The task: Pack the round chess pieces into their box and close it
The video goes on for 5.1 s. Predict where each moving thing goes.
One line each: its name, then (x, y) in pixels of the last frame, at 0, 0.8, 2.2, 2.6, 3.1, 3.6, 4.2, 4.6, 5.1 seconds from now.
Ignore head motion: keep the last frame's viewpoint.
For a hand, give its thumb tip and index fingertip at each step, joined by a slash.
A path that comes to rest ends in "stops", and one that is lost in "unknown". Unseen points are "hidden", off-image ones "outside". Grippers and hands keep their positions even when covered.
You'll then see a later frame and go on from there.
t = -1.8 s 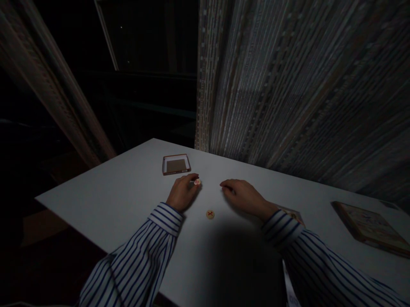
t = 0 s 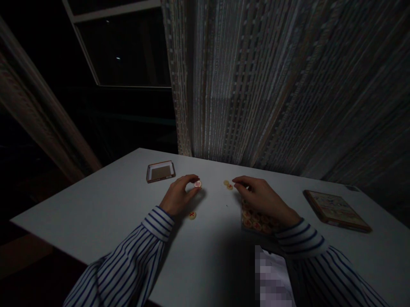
round wooden chess piece with red character: (197, 183) (221, 185) (252, 175) (255, 177) stops
left hand: (199, 186)/(199, 180) (224, 189)/(222, 183) (257, 178)/(254, 172) (257, 180)/(258, 171) (257, 183)/(258, 173) (257, 180)/(257, 175) (259, 175)/(257, 173) stops
right hand: (236, 184)/(229, 182) (251, 184)/(242, 181) (267, 178)/(258, 177) (260, 175)/(256, 179) (259, 176)/(257, 177) (259, 177)/(254, 175) (259, 177)/(258, 177) (258, 178)/(255, 175) (257, 178)/(259, 178)

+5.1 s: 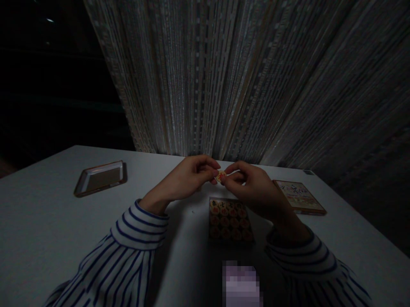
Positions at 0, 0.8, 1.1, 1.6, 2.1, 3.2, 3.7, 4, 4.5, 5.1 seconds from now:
round wooden chess piece with red character: (221, 177) (220, 178) (220, 179) (220, 179) (219, 179) (217, 183) (217, 186) (217, 189) (218, 195) (217, 200)
left hand: (221, 174)/(221, 172) (219, 175)/(221, 173) (222, 177)/(223, 176) (222, 177)/(222, 179) (219, 177)/(222, 182) (216, 181)/(217, 176) (213, 181)/(216, 174) (208, 178)/(211, 170) (205, 185)/(202, 190) (203, 190)/(199, 195)
right hand: (221, 179)/(224, 177) (225, 179)/(224, 179) (224, 179)/(223, 179) (222, 181)/(220, 181) (224, 183)/(220, 181) (217, 188)/(214, 181) (218, 189)/(215, 185) (218, 192)/(216, 187) (219, 197)/(219, 193) (219, 200)/(221, 202)

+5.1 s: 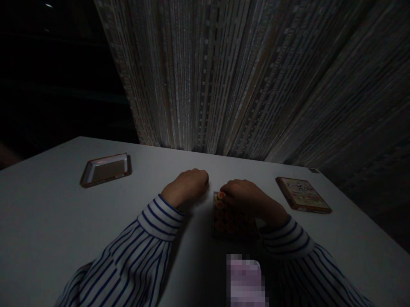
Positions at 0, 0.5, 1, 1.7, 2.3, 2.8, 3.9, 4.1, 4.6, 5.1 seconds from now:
left hand: (209, 184)/(203, 189) (206, 185)/(202, 190) (207, 185)/(203, 190) (207, 185)/(203, 188) (211, 197)/(206, 191) (211, 195)/(207, 192) stops
right hand: (223, 195)/(226, 197) (223, 196)/(225, 198) (225, 196)/(225, 199) (223, 197)/(223, 199) (225, 197)/(225, 199) (224, 204)/(219, 206) (224, 200)/(221, 200) (226, 195)/(219, 194) (223, 197)/(220, 196) (223, 196)/(221, 197)

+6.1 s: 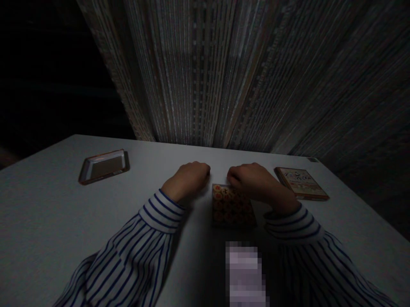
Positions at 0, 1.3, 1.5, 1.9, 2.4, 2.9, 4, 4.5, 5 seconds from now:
left hand: (207, 176)/(204, 178) (207, 204)/(207, 195) (215, 214)/(214, 202) (218, 225)/(221, 206) (216, 223)/(220, 207) (216, 222)/(219, 207) (149, 226)/(151, 214) stops
right hand: (230, 176)/(232, 180) (257, 198)/(249, 196) (254, 201)/(245, 200) (252, 202)/(243, 199) (252, 203)/(241, 198) (250, 203)/(241, 198) (205, 208)/(201, 202) (196, 215)/(193, 204) (205, 212)/(201, 201)

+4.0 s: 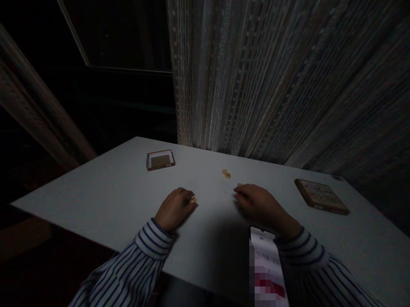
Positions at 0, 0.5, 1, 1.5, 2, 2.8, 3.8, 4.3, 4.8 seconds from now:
round wooden chess piece: (193, 200) (193, 200) (195, 197) (205, 193) (223, 188) (247, 182) (248, 193) (254, 194) (256, 195)
left hand: (195, 203)/(195, 196) (195, 203)/(195, 200) (197, 200)/(197, 197) (211, 197)/(208, 194) (228, 195)/(226, 188) (251, 187)/(251, 178) (253, 190)/(252, 189) (259, 193)/(254, 192) (257, 194)/(253, 193)
right hand: (237, 195)/(232, 192) (230, 200)/(225, 194) (236, 199)/(232, 193) (251, 199)/(244, 196) (267, 194)/(261, 192) (271, 196)/(264, 194) (267, 199)/(261, 198) (259, 201)/(251, 195) (260, 200)/(254, 194)

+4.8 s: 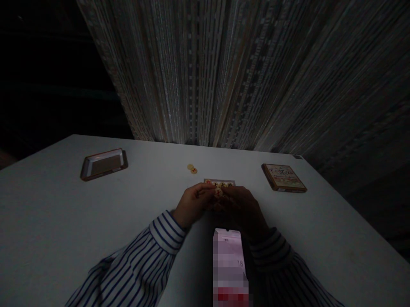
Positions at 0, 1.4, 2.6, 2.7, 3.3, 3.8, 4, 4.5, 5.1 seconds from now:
round wooden chess piece: (218, 193) (222, 183) (217, 181) stops
left hand: (218, 191)/(216, 189) (201, 180)/(203, 181) stops
right hand: (222, 198)/(216, 192) (223, 189)/(220, 180) (218, 183)/(218, 183) stops

